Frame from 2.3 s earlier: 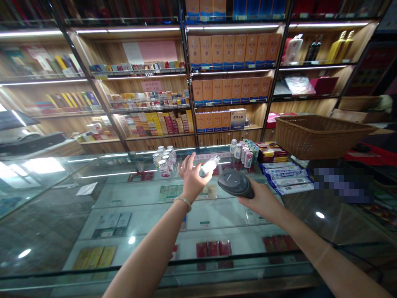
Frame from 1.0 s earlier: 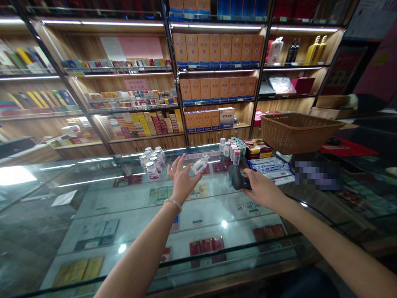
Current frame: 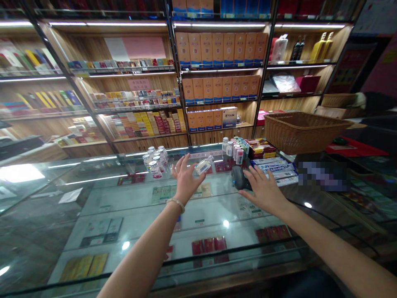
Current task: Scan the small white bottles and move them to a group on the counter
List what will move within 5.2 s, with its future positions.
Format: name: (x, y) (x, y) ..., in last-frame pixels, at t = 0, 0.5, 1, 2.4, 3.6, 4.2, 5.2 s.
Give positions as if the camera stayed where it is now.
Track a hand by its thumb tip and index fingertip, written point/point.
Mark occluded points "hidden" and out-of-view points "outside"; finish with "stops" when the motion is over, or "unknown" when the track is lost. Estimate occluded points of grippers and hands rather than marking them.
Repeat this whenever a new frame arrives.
small white bottle: (203, 166) (206, 164) (212, 169) (215, 166) (203, 164) (165, 181) (148, 195)
left hand: (204, 172)/(200, 167) (206, 171)/(202, 166) (213, 176)/(209, 168) (219, 179)/(212, 172) (201, 172)/(200, 168) (164, 191)/(163, 188) (145, 207)/(143, 200)
right hand: (239, 190)/(244, 173) (222, 163)/(224, 161) (219, 159)/(221, 165) (216, 166)/(218, 164) (213, 179)/(207, 163) (177, 200)/(170, 182) (155, 216)/(153, 200)

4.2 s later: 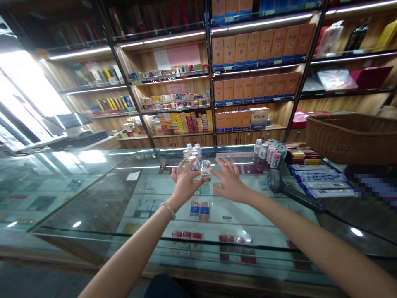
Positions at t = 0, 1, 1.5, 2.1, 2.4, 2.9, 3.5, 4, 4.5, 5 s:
small white bottle: (206, 171) (190, 181) (185, 174) (184, 166) (184, 164) (185, 162) (184, 159) stops
left hand: (204, 179)/(203, 177) (187, 190)/(185, 184) (181, 180)/(181, 180) (181, 172)/(180, 171) (181, 170)/(181, 169) (181, 168)/(181, 167) (179, 169)/(181, 166) (179, 172)/(184, 168) (179, 172)/(183, 168) (183, 166)/(181, 152)
right hand: (216, 188)/(210, 172) (196, 199)/(194, 186) (188, 193)/(188, 180) (185, 181)/(186, 171) (185, 179)/(186, 169) (182, 177)/(184, 166) (184, 176)/(183, 164) (184, 177)/(185, 166) (182, 177)/(184, 166) (197, 172)/(194, 156)

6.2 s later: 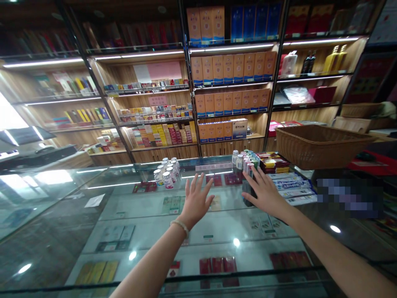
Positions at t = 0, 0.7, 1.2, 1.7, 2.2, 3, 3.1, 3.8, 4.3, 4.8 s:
small white bottle: (235, 158) (235, 158) (235, 158) (235, 158) (235, 158) (234, 155) (235, 155) (226, 162) (219, 177) (220, 186)
left hand: (211, 195)/(213, 180) (212, 196)/(213, 182) (218, 194)/(219, 180) (224, 177)/(224, 164) (231, 162)/(230, 155) (236, 152)/(234, 148) (236, 152)/(234, 149) (228, 161)/(225, 157) (221, 177)/(219, 173) (221, 188)/(219, 176)
right hand: (243, 191)/(244, 173) (241, 195)/(243, 174) (246, 193)/(248, 170) (251, 195)/(252, 169) (249, 195)/(251, 171) (249, 191)/(250, 169) (249, 192)/(250, 169) (248, 189)/(251, 168) (246, 188)/(248, 168) (240, 194)/(241, 173)

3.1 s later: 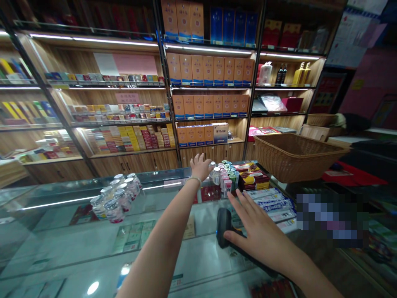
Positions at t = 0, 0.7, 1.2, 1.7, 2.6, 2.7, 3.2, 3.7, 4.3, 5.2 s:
small white bottle: (212, 170) (201, 181) (189, 206) (188, 222) (189, 221) (189, 224) (186, 222) (189, 230) (193, 225) (192, 228)
left hand: (213, 166)/(211, 162) (202, 180)/(200, 175) (191, 207)/(189, 199) (189, 225)/(187, 207) (191, 236)/(184, 225) (189, 238)/(185, 225) (186, 235)/(185, 225) (191, 241)/(186, 233) (195, 245)/(191, 234) (193, 243)/(185, 229)
right hand: (225, 231)/(227, 195) (224, 228)/(228, 194) (221, 227)/(225, 195) (213, 238)/(216, 202) (201, 236)/(201, 204) (199, 238)/(195, 209) (192, 249)/(192, 213) (190, 254)/(191, 215) (190, 244)/(199, 208) (196, 223)/(204, 218)

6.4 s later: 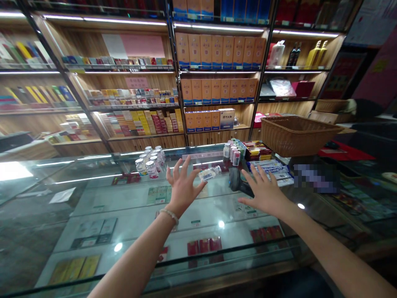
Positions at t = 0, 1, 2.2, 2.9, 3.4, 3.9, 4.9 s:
black handheld barcode scanner: (236, 180) (235, 175) (218, 198) (230, 166) (226, 172) (226, 176) (223, 179)
small white bottle: (209, 174) (203, 169) stops
left hand: (204, 181)/(200, 173) (199, 177)/(195, 169) stops
right hand: (239, 197)/(243, 171) (239, 185)/(239, 175) (229, 213)/(226, 199) (239, 175)/(239, 163) (233, 183)/(233, 174) (234, 184)/(233, 176) (231, 185)/(227, 167)

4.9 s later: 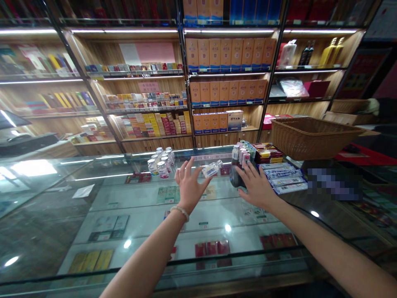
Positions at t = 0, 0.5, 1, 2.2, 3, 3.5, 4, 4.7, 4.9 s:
small white bottle: (212, 170) (212, 169) (211, 169) (218, 173) (221, 172) (220, 171) (214, 173) (213, 171) (209, 170)
left hand: (209, 177)/(205, 169) (210, 177)/(204, 169) (208, 177)/(203, 169) (216, 181)/(215, 184) (223, 189)/(214, 177) (221, 185)/(212, 179) (213, 182)/(209, 178) (212, 180)/(210, 174) (207, 179)/(207, 173)
right hand: (241, 187)/(237, 168) (238, 187)/(233, 170) (223, 170)/(221, 156) (222, 171)/(220, 161) (221, 173)/(223, 165) (216, 176)/(220, 170) (218, 173)/(217, 168) (217, 175)/(218, 176) (214, 174)/(214, 175)

